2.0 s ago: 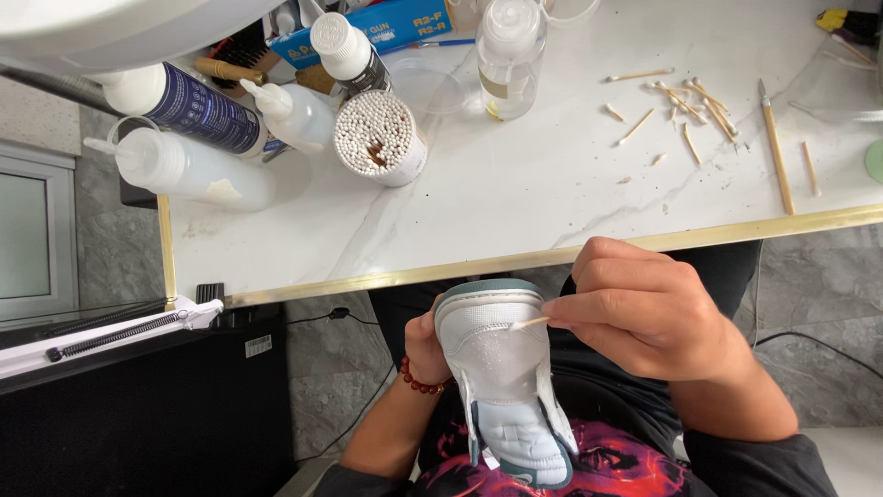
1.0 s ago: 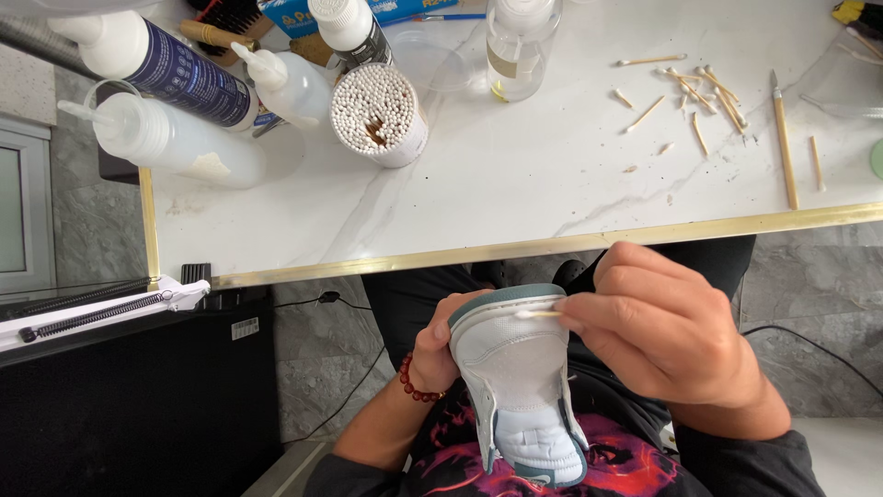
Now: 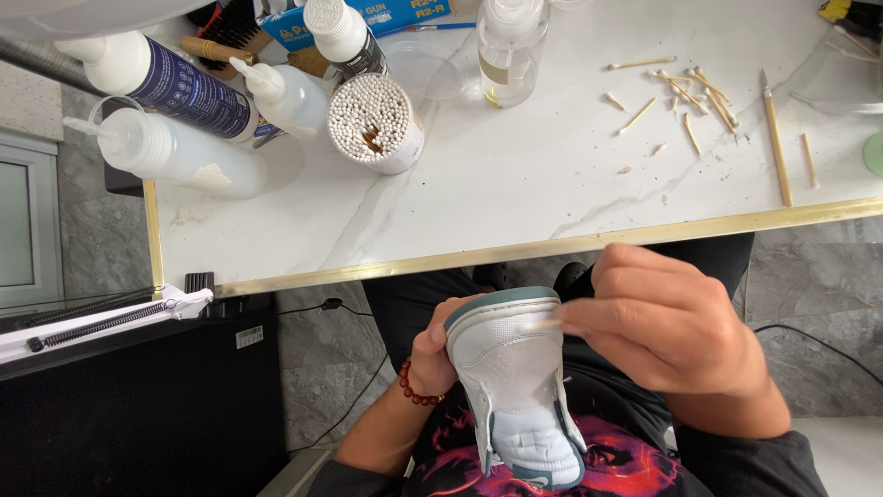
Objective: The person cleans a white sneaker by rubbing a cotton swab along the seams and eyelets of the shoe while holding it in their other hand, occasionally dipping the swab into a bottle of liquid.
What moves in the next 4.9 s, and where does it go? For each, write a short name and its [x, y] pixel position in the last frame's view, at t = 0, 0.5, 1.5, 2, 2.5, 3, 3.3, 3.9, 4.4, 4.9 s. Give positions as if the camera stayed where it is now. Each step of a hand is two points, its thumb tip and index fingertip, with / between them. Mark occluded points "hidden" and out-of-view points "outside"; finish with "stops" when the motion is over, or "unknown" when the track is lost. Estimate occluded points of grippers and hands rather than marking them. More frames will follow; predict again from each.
white and teal sneaker: [515, 388] [515, 388] [505, 388] [487, 371] [473, 361] [480, 375] [489, 376] [503, 379] [489, 360] [533, 318]
wooden cotton swab: [552, 323] [546, 332] [543, 311] [552, 278] [514, 279] [514, 317] [528, 314] [546, 296] [556, 299] [621, 258]
left hand: [438, 331]/[510, 313] [437, 333]/[508, 309] [427, 331]/[479, 321] [409, 303]/[470, 284] [431, 264]/[510, 307] [432, 276]/[526, 312] [441, 281]/[537, 296] [448, 288]/[551, 297] [448, 274]/[538, 280] [444, 272]/[521, 244]
right hand: [565, 330]/[567, 306] [574, 333]/[564, 314] [569, 311]/[561, 298] [572, 279]/[575, 280] [531, 278]/[534, 276] [546, 315]/[527, 310] [565, 317]/[545, 310] [579, 301]/[570, 296] [585, 297]/[577, 291] [637, 266]/[636, 274]

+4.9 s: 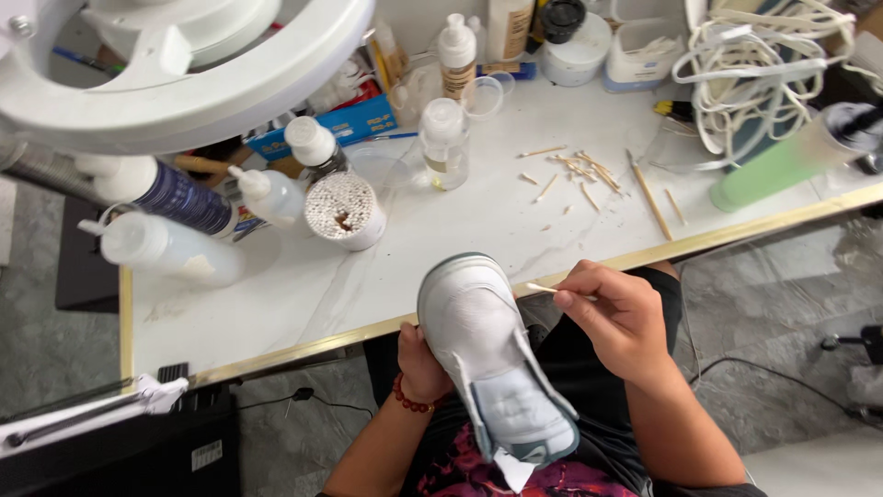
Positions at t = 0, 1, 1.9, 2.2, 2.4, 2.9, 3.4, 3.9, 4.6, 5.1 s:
white and teal sneaker: [493, 359] [451, 304] [463, 277] [457, 282] [459, 280] [465, 282] [473, 286] [460, 282] [468, 284] [468, 286]
wooden cotton swab: [549, 290] [560, 344] [487, 412] [482, 405] [481, 403] [477, 396] [483, 423] [492, 408] [493, 382] [497, 407]
left hand: [407, 327]/[473, 295] [461, 360]/[405, 352] [460, 353]/[409, 338] [458, 348]/[391, 336] [462, 345]/[393, 333] [462, 347]/[394, 332] [475, 363]/[406, 340] [471, 365]/[429, 351] [455, 366]/[453, 364] [454, 369]/[451, 372]
right hand: [562, 294]/[563, 301] [561, 347]/[558, 347] [503, 408]/[500, 393] [496, 399]/[493, 384] [496, 395]/[490, 383] [496, 389]/[490, 375] [498, 416]/[492, 400] [506, 399]/[501, 390] [509, 377]/[504, 367] [515, 400]/[510, 389]

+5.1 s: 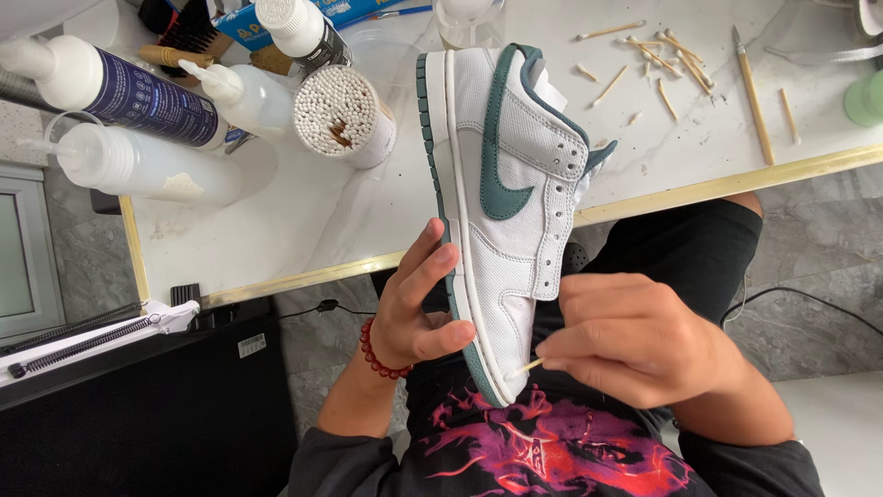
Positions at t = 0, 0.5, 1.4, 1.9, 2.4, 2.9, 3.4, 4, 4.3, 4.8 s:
white and teal sneaker: [502, 218] [501, 221] [491, 219] [497, 219] [496, 216] [494, 219] [493, 218] [497, 221] [445, 224] [363, 282]
wooden cotton swab: [528, 366] [526, 347] [523, 375] [518, 347] [520, 335] [528, 341] [530, 330] [525, 342] [561, 314] [635, 184]
left hand: [481, 311]/[476, 322] [489, 312]/[463, 321] [491, 307]/[444, 305] [495, 306]/[436, 293] [482, 309]/[472, 316] [486, 296]/[488, 331] [485, 293]/[484, 328] [485, 289]/[486, 332] [444, 333]/[409, 343] [336, 306]/[248, 267]
right hand: [550, 359]/[546, 349] [546, 341]/[552, 342] [543, 374]/[547, 370] [536, 346]/[540, 338] [533, 334]/[537, 326] [544, 341]/[555, 334] [545, 334]/[555, 329] [540, 347]/[548, 337] [574, 314]/[575, 310] [644, 193]/[638, 188]

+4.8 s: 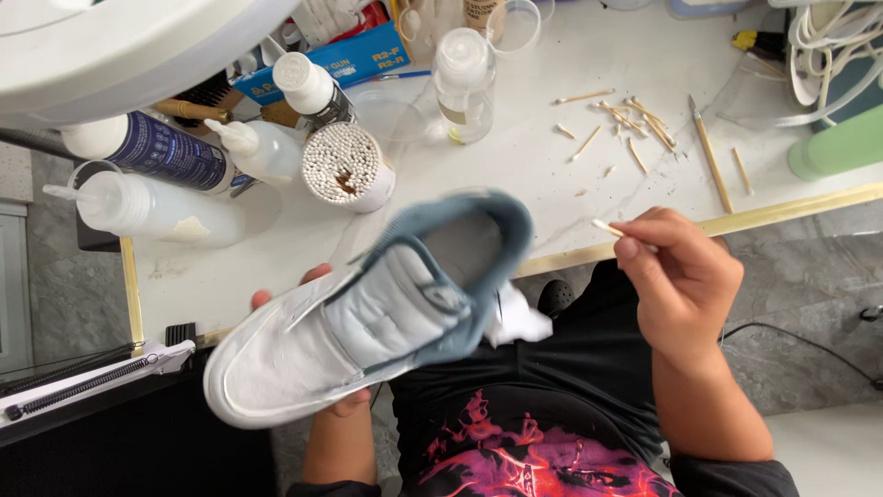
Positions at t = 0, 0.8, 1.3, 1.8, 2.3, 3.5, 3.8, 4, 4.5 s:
white and teal sneaker: [366, 315] [414, 274] [415, 274] [411, 273] [501, 277] [477, 247] stops
wooden cotton swab: [615, 231] [491, 27] [492, 30] [549, 99] [670, 125] [531, 350] [504, 363] [492, 343] [502, 338]
left hand: [339, 338]/[256, 298] [365, 339]/[346, 225] [366, 333]/[347, 220] [366, 336]/[337, 224] [442, 430]/[410, 263] [430, 319]/[425, 245] [440, 320]/[422, 244] [456, 326]/[418, 248] [460, 330]/[420, 251]
right hand: [623, 239]/[618, 234] [498, 30]/[500, 22] [495, 30]/[509, 36] [561, 107]/[554, 118] [663, 148]/[642, 153] [542, 350]/[543, 345] [512, 362]/[516, 353] [510, 344]/[511, 333] [520, 340]/[516, 329]

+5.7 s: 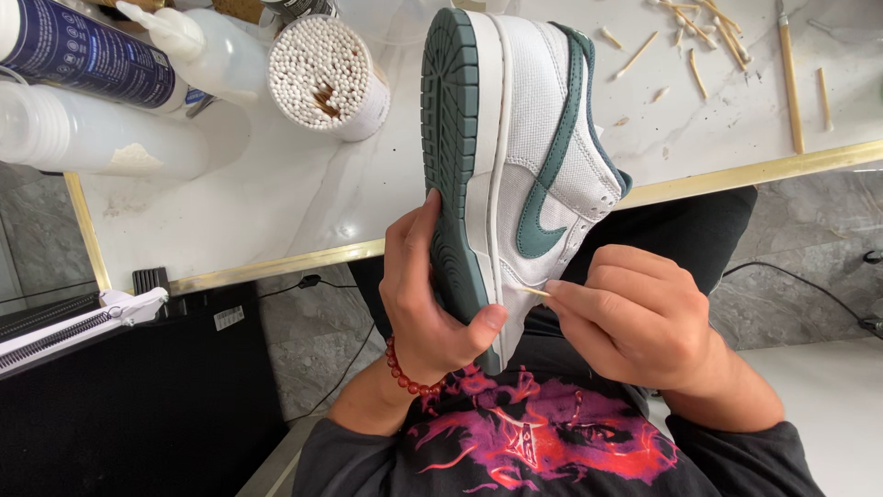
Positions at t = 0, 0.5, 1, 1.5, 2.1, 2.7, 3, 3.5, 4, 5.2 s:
white and teal sneaker: [513, 191] [509, 195] [505, 204] [500, 203] [503, 211] [469, 208] [446, 201] [417, 205] [397, 202] [394, 200]
wooden cotton swab: [534, 290] [533, 290] [527, 292] [522, 283] [530, 330] [517, 326] [520, 325] [527, 323] [535, 306] [493, 309]
left hand: [504, 305]/[428, 202] [509, 307]/[424, 204] [507, 309]/[419, 205] [499, 314]/[413, 207] [490, 352]/[407, 222] [454, 322]/[404, 209] [465, 325]/[390, 219] [455, 329]/[371, 222] [456, 335]/[358, 231] [481, 320]/[356, 247]
right hand: [554, 293]/[557, 283] [558, 296]/[556, 283] [549, 298]/[551, 290] [546, 294]/[552, 284] [551, 330]/[560, 324] [533, 329]/[544, 324] [541, 326]/[545, 323] [534, 317]/[547, 324] [546, 306]/[552, 310] [512, 311]/[519, 305]

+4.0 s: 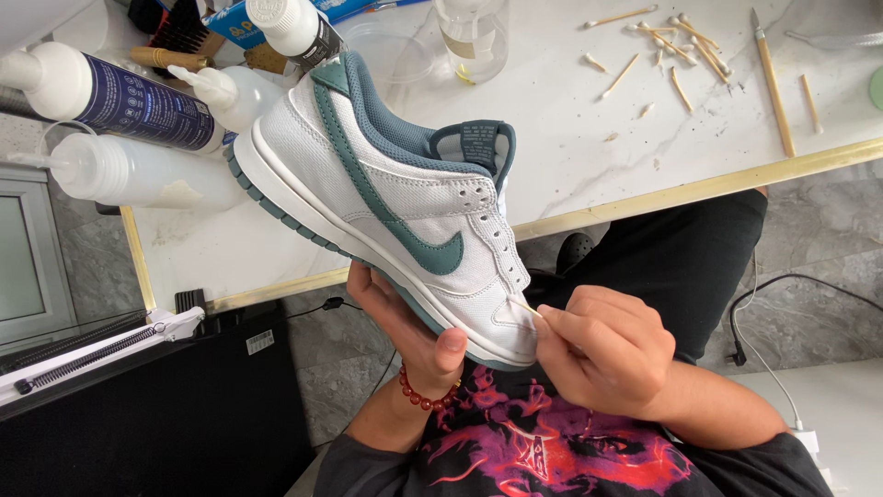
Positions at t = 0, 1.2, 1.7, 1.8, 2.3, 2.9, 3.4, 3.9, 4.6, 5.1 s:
white and teal sneaker: [397, 218] [397, 217] [462, 218] [473, 213] [485, 219] [498, 219] [492, 219] [484, 218] stops
wooden cotton swab: [527, 308] [486, 311] [502, 331] [502, 338] [507, 363] [504, 352] [503, 373] [503, 368] stops
left hand: [453, 337]/[366, 248] [480, 325]/[365, 262] [469, 333]/[407, 226] [466, 327]/[409, 221] [441, 313]/[424, 219] [443, 302]/[433, 218] [431, 294]/[436, 216] [421, 289]/[440, 211] [431, 286]/[435, 211] [424, 285]/[431, 210]
right hand: [539, 308]/[543, 310] [506, 313]/[508, 305] [528, 335]/[523, 323] [535, 344]/[525, 329] [535, 369]/[527, 353] [535, 360]/[524, 344] [532, 380]/[524, 363] [535, 377]/[521, 360] [532, 371]/[518, 351] [530, 380]/[517, 358]

